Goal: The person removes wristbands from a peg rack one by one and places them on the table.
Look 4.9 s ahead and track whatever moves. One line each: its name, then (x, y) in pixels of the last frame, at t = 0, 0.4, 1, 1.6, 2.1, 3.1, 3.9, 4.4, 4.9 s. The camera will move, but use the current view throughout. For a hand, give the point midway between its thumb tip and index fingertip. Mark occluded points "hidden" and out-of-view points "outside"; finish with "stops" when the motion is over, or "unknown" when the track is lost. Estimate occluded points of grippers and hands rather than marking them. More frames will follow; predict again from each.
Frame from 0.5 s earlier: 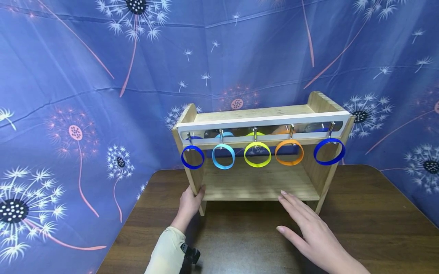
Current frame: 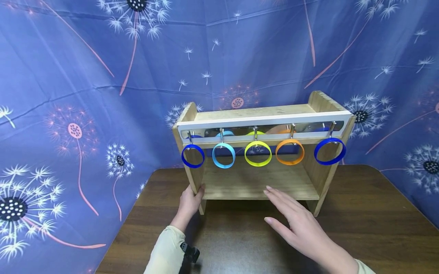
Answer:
right hand: (270, 208) (259, 204) (244, 197) (228, 190) (213, 181) (205, 166) (200, 168) (199, 168) (202, 166)

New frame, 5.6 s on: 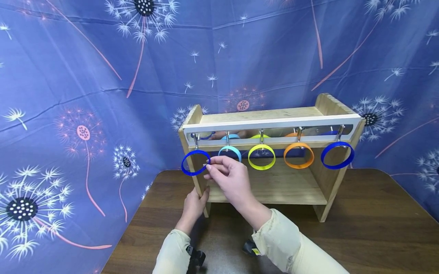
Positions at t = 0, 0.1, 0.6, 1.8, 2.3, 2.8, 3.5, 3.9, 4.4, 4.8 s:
dark blue wristband: (196, 163) (197, 164) (205, 177) (224, 203) (227, 212) (228, 226) (224, 243) stops
right hand: (210, 166) (212, 168) (219, 181) (239, 208) (241, 217) (241, 230) (236, 246) (237, 248) (239, 248) (240, 240)

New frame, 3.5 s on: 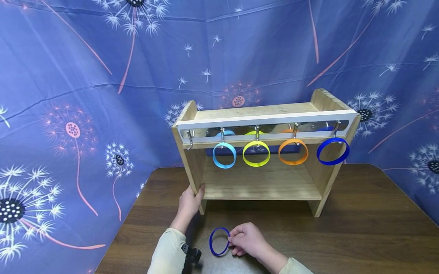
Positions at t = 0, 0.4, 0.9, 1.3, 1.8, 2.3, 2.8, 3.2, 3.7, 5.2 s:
right hand: (232, 243) (233, 245) (234, 244) (236, 237) (237, 225) (239, 214) (239, 199) (242, 184) (243, 174) (236, 165)

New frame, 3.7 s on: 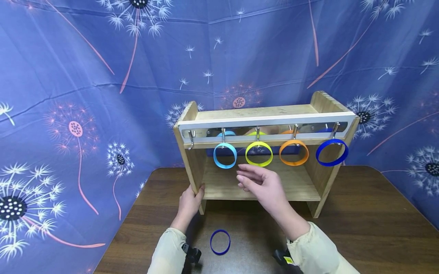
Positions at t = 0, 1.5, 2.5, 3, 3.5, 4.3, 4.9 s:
light blue wristband: (225, 156) (224, 156) (225, 165) (229, 173) (233, 182) (239, 201) (245, 212)
right hand: (244, 174) (237, 165) (242, 170) (244, 179) (248, 188) (254, 205) (259, 215)

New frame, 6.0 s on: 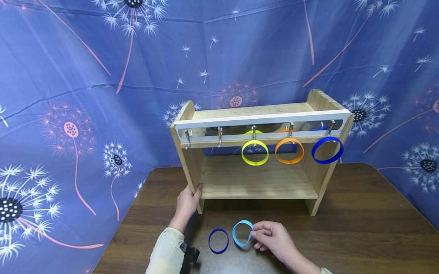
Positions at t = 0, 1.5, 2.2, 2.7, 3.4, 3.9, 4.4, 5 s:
right hand: (257, 235) (256, 245) (256, 245) (259, 242) (263, 234) (266, 224) (269, 214) (272, 202)

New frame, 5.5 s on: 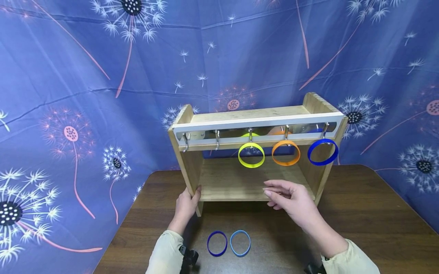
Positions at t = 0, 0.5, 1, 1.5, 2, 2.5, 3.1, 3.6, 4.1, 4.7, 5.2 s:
yellow wristband: (251, 155) (251, 155) (251, 155) (251, 155) (248, 155) (247, 156) (248, 158) (249, 159) (250, 170) (254, 180) (256, 188)
right hand: (270, 190) (270, 177) (266, 173) (264, 169) (262, 168) (263, 167) (265, 166) (268, 167) (270, 176) (273, 186) (275, 194)

